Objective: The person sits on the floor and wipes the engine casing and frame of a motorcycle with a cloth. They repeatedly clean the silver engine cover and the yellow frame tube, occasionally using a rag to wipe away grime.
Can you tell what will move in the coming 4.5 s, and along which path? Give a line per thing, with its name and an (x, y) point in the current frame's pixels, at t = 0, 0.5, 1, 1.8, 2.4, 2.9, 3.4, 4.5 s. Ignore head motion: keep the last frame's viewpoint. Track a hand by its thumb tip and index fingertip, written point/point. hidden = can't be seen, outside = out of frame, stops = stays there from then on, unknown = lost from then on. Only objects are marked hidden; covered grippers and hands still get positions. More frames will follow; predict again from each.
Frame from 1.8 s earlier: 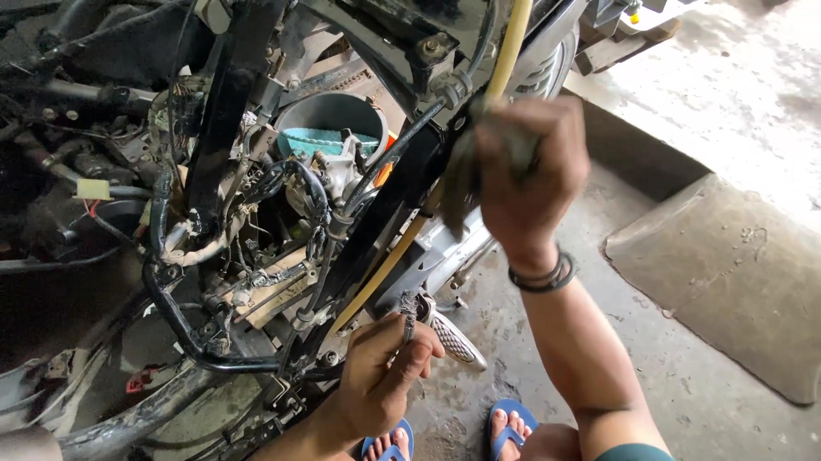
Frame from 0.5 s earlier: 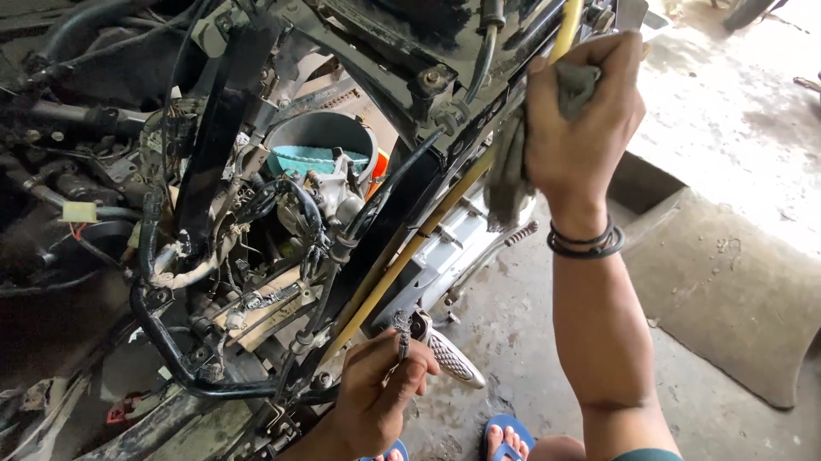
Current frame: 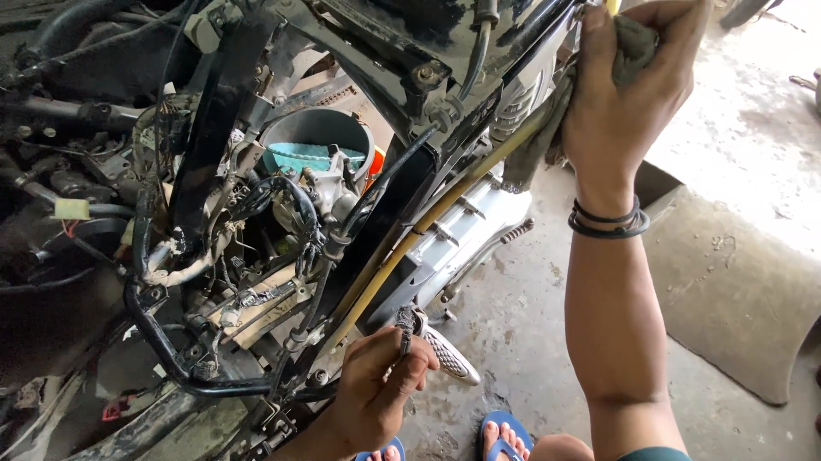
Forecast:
dirty gray-green rag: (559, 109) (435, 253) (459, 223) (460, 254) (436, 244) (457, 207) (436, 252) (440, 238)
small worn cleaning brush: (405, 339) (463, 371) (470, 392) (472, 389) (455, 385) (440, 375) (458, 374) (391, 351)
long yellow hose: (511, 145) (475, 177) (471, 180) (503, 168) (522, 147) (508, 141) (526, 159) (496, 150)
left hand: (413, 357)/(433, 369) (468, 386)/(450, 405) (467, 409)/(455, 420) (472, 405)/(457, 415) (462, 397)/(444, 410) (449, 382)/(440, 391) (458, 382)/(451, 393) (405, 357)/(417, 331)
right hand: (596, 4)/(632, 12) (446, 193)/(455, 186) (481, 159)/(491, 161) (486, 198)/(474, 172) (467, 194)/(451, 192) (499, 155)/(484, 158) (445, 209)/(434, 211) (465, 172)/(471, 209)

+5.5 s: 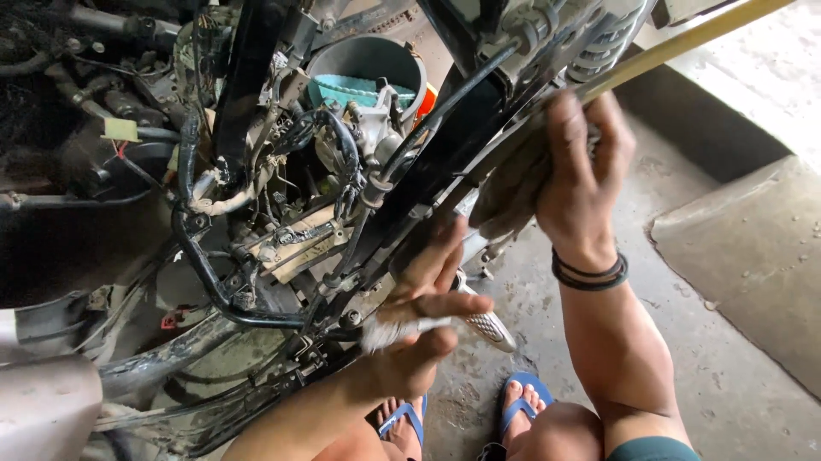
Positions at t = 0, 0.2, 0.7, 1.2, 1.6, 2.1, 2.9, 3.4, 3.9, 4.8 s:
dirty gray-green rag: (516, 186) (584, 133) (628, 303) (478, 228) (445, 221) (467, 225) (506, 164) (492, 159) (541, 164) (552, 305)
small worn cleaning brush: (413, 327) (425, 299) (435, 372) (534, 426) (512, 444) (489, 445) (506, 434) (501, 432) (464, 343) (488, 308)
long yellow hose: (609, 79) (667, 51) (737, 223) (675, 119) stops
left hand: (450, 339)/(487, 314) (463, 314)/(501, 280) (464, 375)/(478, 358) (535, 429)/(531, 403) (507, 445)/(507, 418) (485, 456)/(491, 433) (508, 439)/(518, 424) (505, 437)/(506, 420) (483, 367)/(481, 386) (498, 324)/(507, 330)
right hand: (559, 103)/(545, 116) (683, 45)/(657, 38) (596, 285)/(588, 286) (486, 294)/(472, 278) (447, 223)/(436, 220) (483, 235)/(475, 210) (492, 198)/(483, 180) (473, 175)/(485, 177) (562, 158)/(557, 150) (591, 277)/(572, 283)

